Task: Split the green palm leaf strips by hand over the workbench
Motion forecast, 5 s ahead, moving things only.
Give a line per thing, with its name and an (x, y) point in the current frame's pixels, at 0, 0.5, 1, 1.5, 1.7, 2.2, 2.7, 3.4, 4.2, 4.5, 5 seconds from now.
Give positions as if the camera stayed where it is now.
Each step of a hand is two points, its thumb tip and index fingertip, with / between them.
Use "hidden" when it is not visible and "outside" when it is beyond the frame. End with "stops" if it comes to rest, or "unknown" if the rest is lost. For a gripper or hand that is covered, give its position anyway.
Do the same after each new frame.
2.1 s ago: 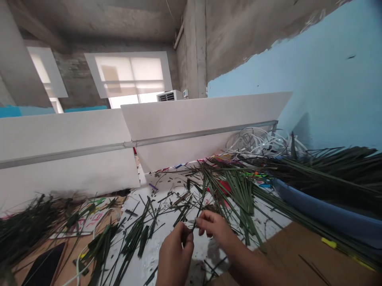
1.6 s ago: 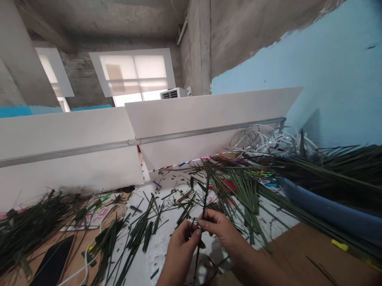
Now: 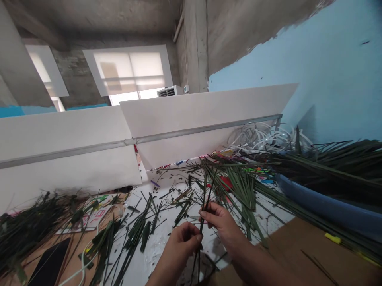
green palm leaf strip: (202, 221) (198, 218) (198, 219) (198, 221) (198, 222) (181, 218) (185, 214) (198, 216) (198, 221) (195, 221) (198, 216)
left hand: (206, 235)/(199, 237) (201, 229)/(196, 235) (199, 229)/(195, 233) (197, 233)/(195, 235) (196, 232)/(195, 234) (183, 220)/(180, 224) (188, 222)/(183, 226) (194, 226)/(191, 233) (200, 230)/(195, 234) (199, 226)/(193, 231) (200, 225)/(195, 234)
right hand: (200, 212)/(201, 213) (193, 224)/(200, 226) (196, 222)/(199, 227) (199, 230)/(200, 229) (200, 228)/(200, 229) (206, 217)/(199, 220) (203, 208)/(203, 208) (213, 209)/(202, 211) (214, 202)/(206, 189) (196, 218)/(197, 219) (196, 220)/(198, 221)

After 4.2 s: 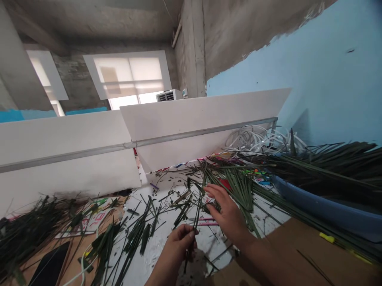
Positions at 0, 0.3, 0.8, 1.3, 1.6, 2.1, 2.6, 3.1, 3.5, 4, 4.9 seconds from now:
green palm leaf strip: (196, 222) (193, 223) (196, 217) (198, 216) (198, 219) (204, 219) (207, 215) (200, 231) (200, 231) (201, 227) (179, 219)
left hand: (199, 231)/(194, 236) (198, 228)/(192, 233) (199, 226)/(194, 235) (200, 227)/(196, 233) (200, 230)/(195, 235) (204, 237)/(198, 239) (205, 239)/(197, 242) (198, 231)/(198, 236) (201, 238)/(199, 237) (202, 241)/(197, 240) (184, 222)/(178, 220)
right hand: (212, 204)/(204, 191) (194, 219)/(196, 221) (195, 222)/(197, 223) (196, 220)/(197, 219) (194, 227)/(196, 222) (206, 205)/(209, 206) (212, 196)/(214, 196) (200, 214)/(200, 214) (201, 212)/(200, 211) (200, 213)/(198, 211) (211, 200)/(214, 198)

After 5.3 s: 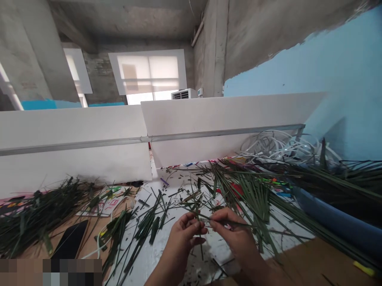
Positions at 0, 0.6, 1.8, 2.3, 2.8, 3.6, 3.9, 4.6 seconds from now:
green palm leaf strip: (199, 222) (188, 213) (206, 224) (209, 228) (211, 227) (209, 223) (209, 224) (211, 221)
left hand: (202, 223)/(197, 216) (189, 210)/(186, 216) (211, 229)/(206, 231) (213, 231)/(208, 233) (215, 233)/(208, 234) (214, 234)/(211, 231) (213, 235)/(211, 232) (214, 233)/(209, 236)
right hand: (211, 220)/(214, 224) (209, 218)/(208, 222) (211, 219)/(208, 216) (210, 220)/(218, 224) (212, 216)/(219, 220) (209, 219)/(215, 217) (210, 219)/(216, 216) (208, 223)/(212, 224)

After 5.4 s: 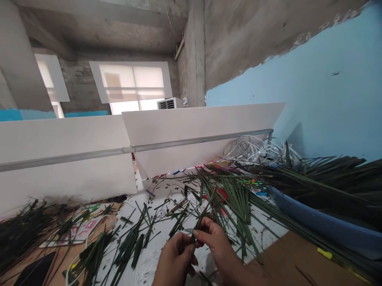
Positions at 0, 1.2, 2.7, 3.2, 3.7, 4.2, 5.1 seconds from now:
green palm leaf strip: (195, 230) (173, 238) (187, 237) (188, 237) (184, 239) (196, 241) (195, 243)
left hand: (200, 242)/(194, 247) (181, 231)/(177, 241) (186, 245)/(186, 252) (186, 245)/(186, 252) (188, 239)/(186, 248) (199, 251)/(197, 254) (195, 255)/(197, 252)
right hand: (193, 232)/(196, 232) (201, 224)/(200, 221) (195, 223)/(195, 228) (195, 223)/(196, 229) (193, 231)/(190, 228) (201, 216)/(206, 223) (198, 220)/(204, 227)

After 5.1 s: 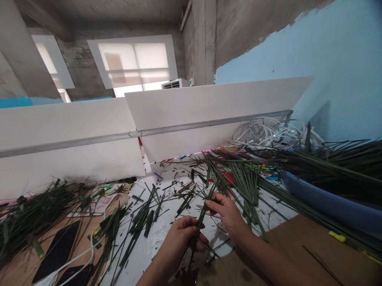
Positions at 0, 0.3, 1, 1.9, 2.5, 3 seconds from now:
green palm leaf strip: (201, 220) (200, 219) (203, 216) (202, 212) (199, 212) (205, 212)
left hand: (201, 230)/(202, 227) (199, 219)/(205, 228) (198, 222)/(203, 226) (201, 221)/(201, 229) (196, 219)/(199, 226) (202, 223)/(204, 231)
right hand: (204, 200)/(210, 206) (208, 197)/(212, 202) (205, 202)/(206, 206) (201, 207)/(199, 207) (196, 214)/(200, 217) (204, 203)/(205, 206)

